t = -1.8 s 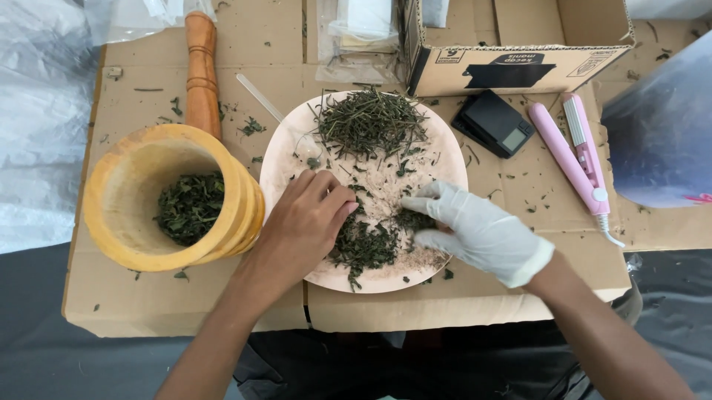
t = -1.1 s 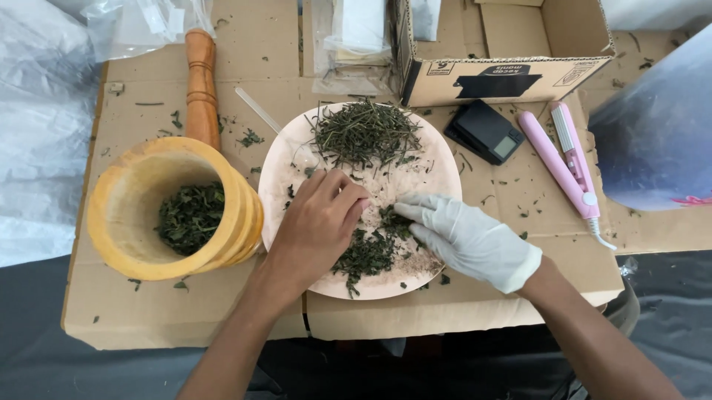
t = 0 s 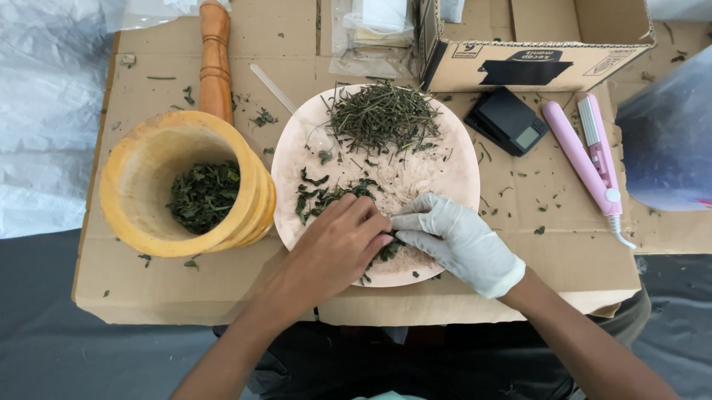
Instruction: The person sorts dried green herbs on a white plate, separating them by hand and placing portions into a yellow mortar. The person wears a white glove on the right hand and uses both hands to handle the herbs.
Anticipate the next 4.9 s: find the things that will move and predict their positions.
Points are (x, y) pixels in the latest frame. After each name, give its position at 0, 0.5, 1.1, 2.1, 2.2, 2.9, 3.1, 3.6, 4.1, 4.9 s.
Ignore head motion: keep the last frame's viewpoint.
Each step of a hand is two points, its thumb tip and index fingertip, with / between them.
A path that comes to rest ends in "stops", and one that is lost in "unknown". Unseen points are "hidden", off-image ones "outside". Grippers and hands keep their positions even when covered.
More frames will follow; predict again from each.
small pile of dried green leaves: (384, 244) (408, 228) (402, 232) (380, 245) (380, 245) (380, 245) (380, 245) (370, 229) (379, 231) (392, 237)
pinch of dried green leaves: hidden hidden (411, 221) (341, 100) (254, 120) hidden hidden hidden hidden hidden
left hand: (388, 235)/(387, 235) (391, 231)/(385, 230) (392, 216)/(392, 219) (371, 206)/(369, 207) (369, 211)/(378, 196) (351, 189)/(368, 178) (383, 170)/(383, 170) (352, 202)/(359, 189) (380, 241)/(370, 237) (387, 221)/(387, 222)
right hand: (398, 240)/(389, 219) (428, 223)/(412, 208) (415, 232)/(400, 211) (314, 134)/(297, 98) (214, 155)/(195, 132) (403, 211)/(379, 182) (407, 184)/(393, 174) (426, 214)/(401, 188) (397, 234)/(382, 219) (417, 231)/(407, 227)

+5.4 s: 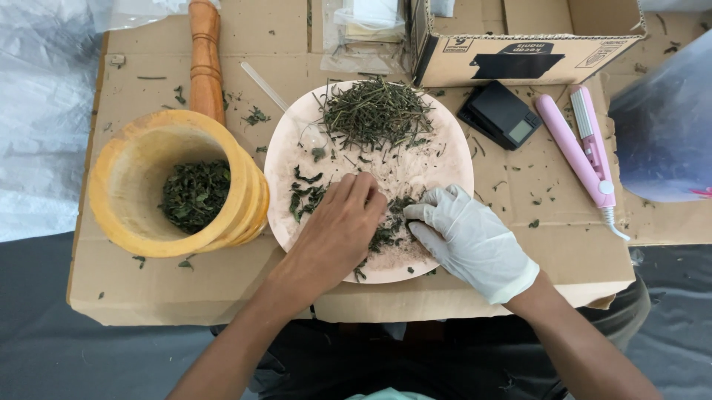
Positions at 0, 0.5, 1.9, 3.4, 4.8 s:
small pile of dried green leaves: (387, 228) (370, 239) (374, 237) (364, 232) (386, 232)
left hand: (375, 208)/(375, 215) (380, 199)/(387, 192) (402, 189)/(398, 182) (357, 208)/(354, 206) (364, 208)/(379, 219)
right hand: (414, 226)/(404, 217) (378, 227)/(390, 221) (408, 206)/(403, 188) (416, 240)/(397, 202) (415, 225)/(401, 213)

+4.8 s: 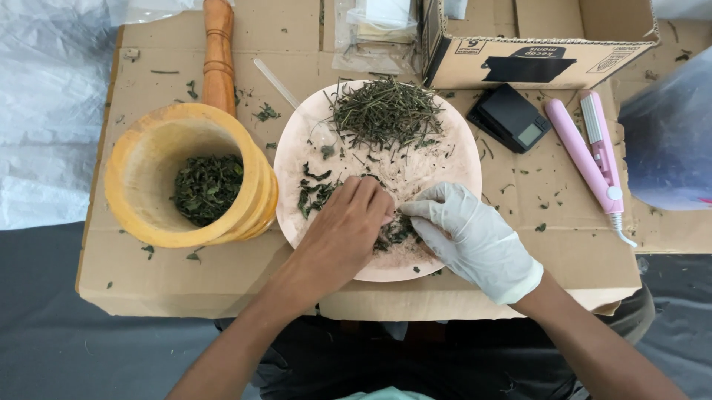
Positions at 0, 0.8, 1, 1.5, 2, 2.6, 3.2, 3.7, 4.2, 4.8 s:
small pile of dried green leaves: (392, 231) (387, 237) (391, 233) (386, 232) (374, 230) (369, 220) (386, 234) (392, 229) (400, 228) (400, 228)
thin dried herb stem: hidden hidden hidden hidden hidden hidden hidden hidden (387, 192) (434, 92)
left hand: (370, 207)/(384, 217) (386, 217)/(383, 217) (382, 211)/(389, 216) (382, 204)/(383, 195) (368, 224)/(360, 228) (355, 208)/(351, 210) (383, 217)/(382, 218) (377, 213)/(379, 215) (392, 208)/(388, 209) (384, 211)/(385, 207)
right hand: (420, 225)/(406, 213) (401, 224)/(408, 216) (403, 225)/(407, 214) (414, 183)/(399, 174) (392, 232)/(384, 219) (386, 233)/(391, 229) (405, 234)/(406, 222) (421, 227)/(420, 221) (410, 210)/(403, 200) (446, 116)/(447, 109)

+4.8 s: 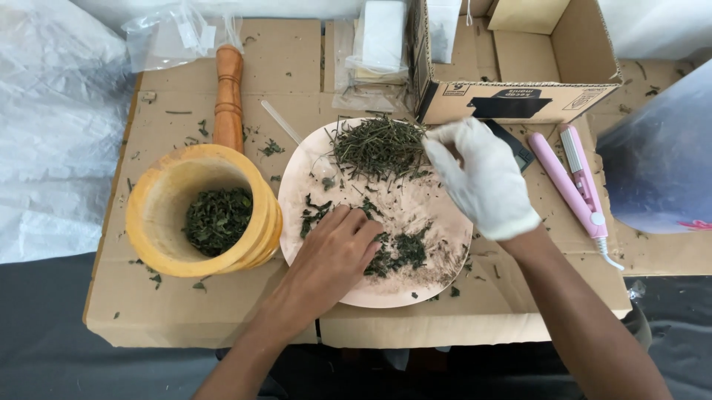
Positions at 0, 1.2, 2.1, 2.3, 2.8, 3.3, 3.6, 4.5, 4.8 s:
small pile of dried green leaves: (395, 251) (363, 239) (375, 246) (381, 248) (335, 225) (328, 224) (332, 224) (380, 246) (382, 245)
left hand: (376, 238)/(377, 234) (330, 227)/(348, 218) (361, 239)/(368, 235) (373, 236)/(377, 235) (397, 239)/(395, 236) (402, 238)/(396, 234) (403, 233)/(402, 229) (366, 230)/(372, 229) (368, 242)/(372, 238)
right hand: (430, 151)/(430, 145) (398, 251)/(380, 223) (386, 252)/(377, 230) (383, 253)/(376, 223) (391, 252)/(384, 215) (387, 252)/(382, 206) (382, 242)/(383, 213) (395, 250)/(380, 229) (397, 252)/(381, 231)

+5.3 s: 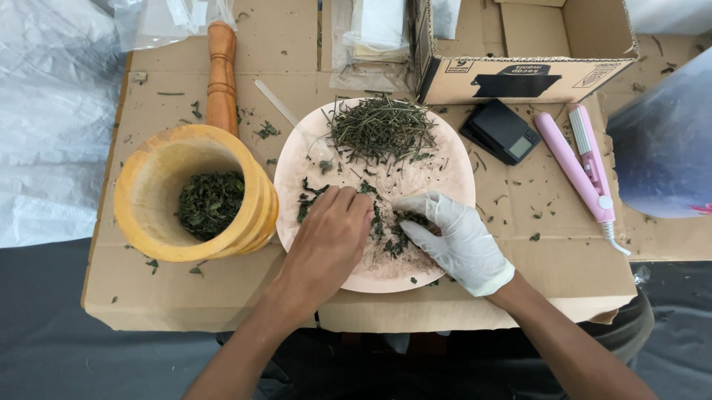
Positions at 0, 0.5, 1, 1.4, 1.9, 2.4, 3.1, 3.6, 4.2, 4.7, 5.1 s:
small pile of dried green leaves: (386, 230) (389, 234) (376, 231) (331, 220) (331, 220) (331, 220) (331, 220) (331, 220) (350, 233) stops
pinch of dried green leaves: hidden hidden hidden (388, 233) (426, 204) (329, 147) hidden hidden hidden hidden hidden
pinch of dried green leaves: hidden hidden hidden hidden hidden hidden hidden hidden hidden (382, 230) (387, 152)
left hand: (368, 210)/(367, 214) (378, 207)/(378, 213) (366, 199)/(364, 205) (369, 201)/(366, 208) (361, 205)/(359, 211) (374, 226)/(376, 222) (361, 135)/(369, 138) (375, 104)/(398, 84) (337, 212)/(347, 217) (329, 200)/(342, 202) (341, 208)/(349, 186)
right hand: (401, 225)/(398, 200) (402, 230)/(398, 206) (402, 240)/(383, 216) (400, 272)/(371, 233) (421, 207)/(417, 188) (342, 135)/(319, 115) (385, 84)/(377, 55) (415, 238)/(382, 199) (381, 229)/(359, 207) (385, 236)/(371, 222) (383, 160)/(374, 134)

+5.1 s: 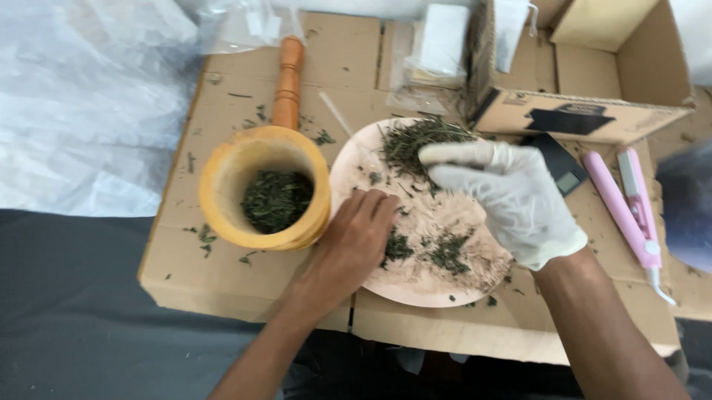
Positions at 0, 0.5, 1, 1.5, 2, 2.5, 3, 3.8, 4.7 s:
left hand: (386, 219)/(396, 198) (367, 228)/(381, 207) (369, 213)/(378, 221) (384, 212)/(391, 213) (379, 207)/(391, 200) (362, 212)/(381, 203) (366, 217)/(382, 203) (347, 233)/(385, 189) (395, 209)/(393, 211)
right hand: (441, 176)/(434, 152) (353, 166)/(336, 137) (410, 233)/(400, 215) (404, 227)/(400, 205) (458, 154)/(460, 142) (415, 235)/(400, 221) (405, 193)/(414, 191) (389, 224)/(373, 213) (434, 249)/(412, 229)

